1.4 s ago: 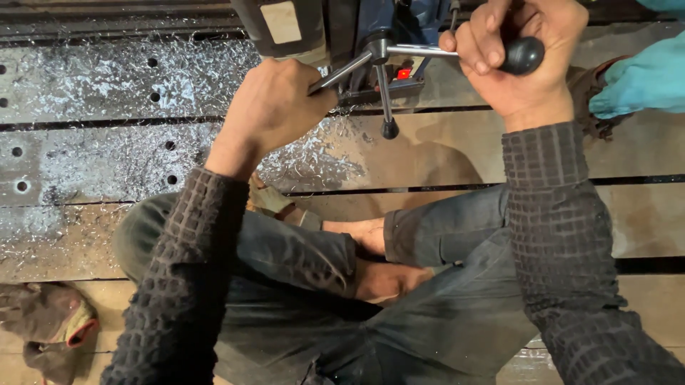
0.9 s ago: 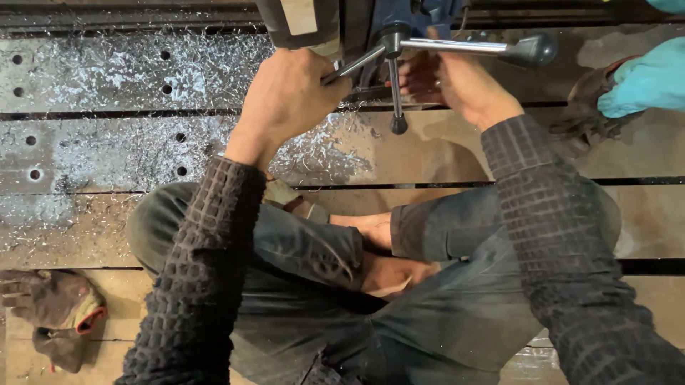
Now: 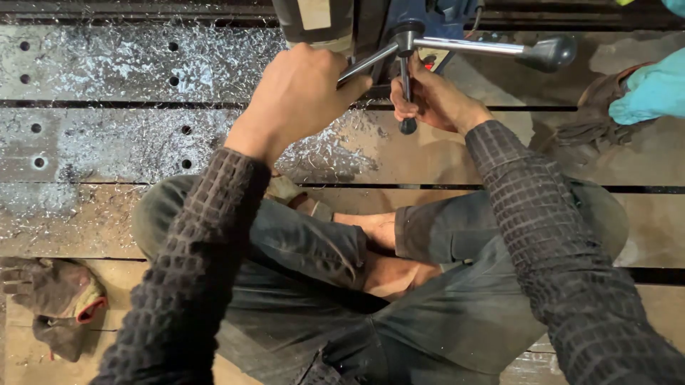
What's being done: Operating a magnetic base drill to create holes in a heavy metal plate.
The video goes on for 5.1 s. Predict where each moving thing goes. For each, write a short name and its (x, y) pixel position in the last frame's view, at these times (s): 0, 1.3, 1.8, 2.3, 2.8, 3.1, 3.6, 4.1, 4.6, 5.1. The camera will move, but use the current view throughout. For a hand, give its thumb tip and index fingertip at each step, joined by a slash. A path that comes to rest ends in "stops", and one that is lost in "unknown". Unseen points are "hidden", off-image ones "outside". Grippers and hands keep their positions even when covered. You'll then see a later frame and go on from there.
left hand: (366, 89)/(342, 78) (350, 61)/(311, 87) (335, 55)/(311, 81) (346, 82)/(321, 101) (333, 87)/(320, 93) (370, 75)/(350, 68) stops
right hand: (418, 51)/(401, 99) (410, 46)/(414, 104) (414, 96)/(421, 67) (478, 22)/(477, 80) (482, 12)/(487, 74) (486, 16)/(488, 75) (484, 16)/(488, 79) (471, 48)/(472, 75) (589, 53)/(518, 81) (578, 4)/(554, 81)

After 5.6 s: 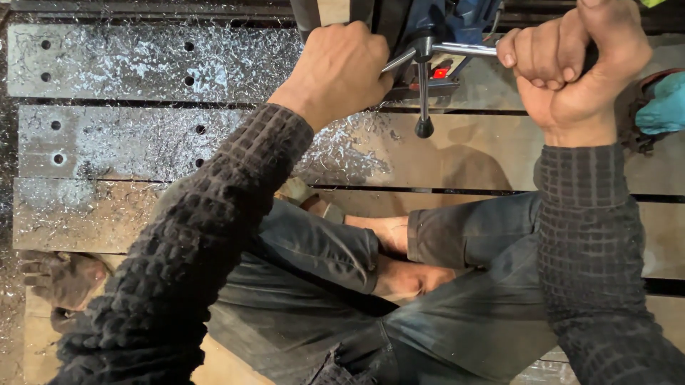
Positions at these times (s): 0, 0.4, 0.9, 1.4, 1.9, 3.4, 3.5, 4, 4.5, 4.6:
right hand: (600, 3)/(583, 84) (598, 2)/(583, 83) outside/(584, 83) outside/(586, 81) outside/(589, 79) outside/(595, 80) outside/(594, 81) outside/(597, 80) outside/(599, 80) outside/(598, 79)

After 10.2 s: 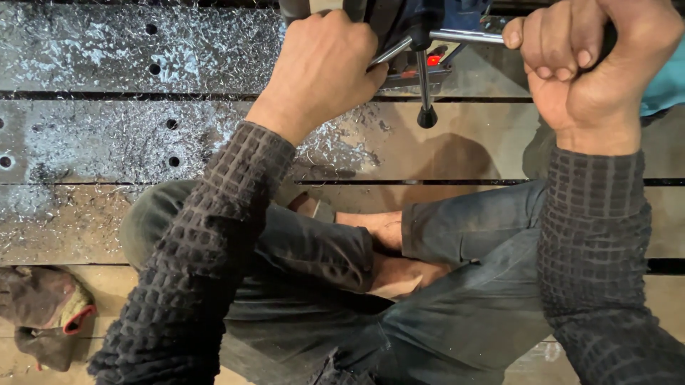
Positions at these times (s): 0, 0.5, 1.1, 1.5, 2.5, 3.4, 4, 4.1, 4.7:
three-spoke chrome drill feed handle with black knobs: (420, 35) (420, 35) (430, 34) (425, 31) (430, 31) (425, 28) (433, 43) (429, 42) (427, 39)
left hand: (379, 64)/(353, 59) (377, 63)/(354, 56) (346, 83)/(317, 82) (344, 92)/(319, 106) (355, 99)/(334, 123) (355, 86)/(324, 89) (385, 87)/(374, 51) (380, 90)/(370, 53) (380, 49)/(357, 52)
right hand: outside/(598, 74) outside/(594, 70) outside/(582, 70) outside/(583, 66) outside/(571, 60) outside/(558, 15) outside/(553, 51) outside/(549, 54) (633, 5)/(553, 64)

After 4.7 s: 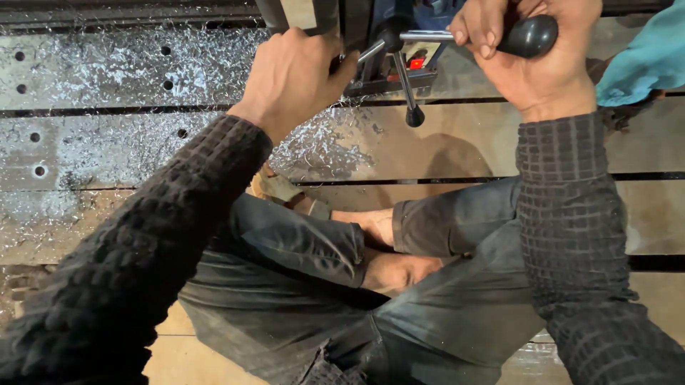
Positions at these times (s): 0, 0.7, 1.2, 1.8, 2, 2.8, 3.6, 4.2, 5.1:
left hand: (352, 52)/(333, 57) (357, 54)/(333, 62) (357, 52)/(335, 58) (355, 53)/(336, 58) (355, 53)/(336, 58) (354, 53)/(337, 57) (369, 66)/(320, 100) (357, 90)/(327, 86) (351, 94)/(328, 91)
right hand: outside/(513, 53) outside/(509, 57) outside/(514, 55) outside/(517, 57) outside/(518, 60) (542, 28)/(511, 80) outside/(522, 49) outside/(523, 49) outside/(524, 46)

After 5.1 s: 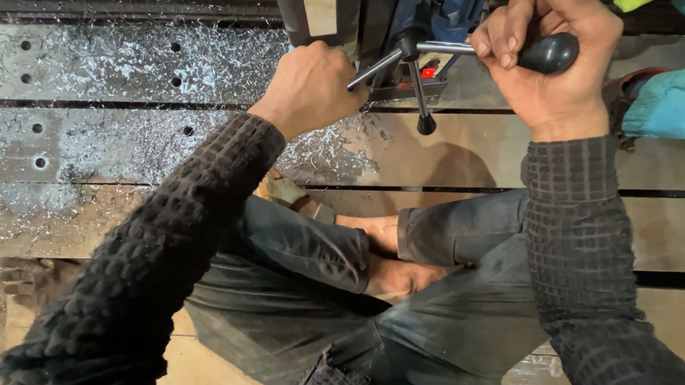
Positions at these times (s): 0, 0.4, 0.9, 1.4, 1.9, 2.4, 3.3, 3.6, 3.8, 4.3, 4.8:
left hand: (362, 92)/(338, 87) (361, 90)/(336, 89) (361, 91)/(337, 90) (363, 94)/(341, 89) (367, 96)/(341, 89) (341, 104)/(326, 103) (347, 101)/(334, 99) (345, 101)/(330, 101) (346, 104)/(327, 108) (333, 94)/(301, 109) (315, 116)/(310, 118)
right hand: outside/(539, 53) outside/(543, 57) outside/(542, 64) (652, 25)/(539, 79) (575, 31)/(509, 78) (570, 26)/(511, 74) (507, 69)/(532, 27) (504, 59)/(530, 28) (509, 61)/(530, 44) (490, 46)/(500, 35) (603, 9)/(545, 72)

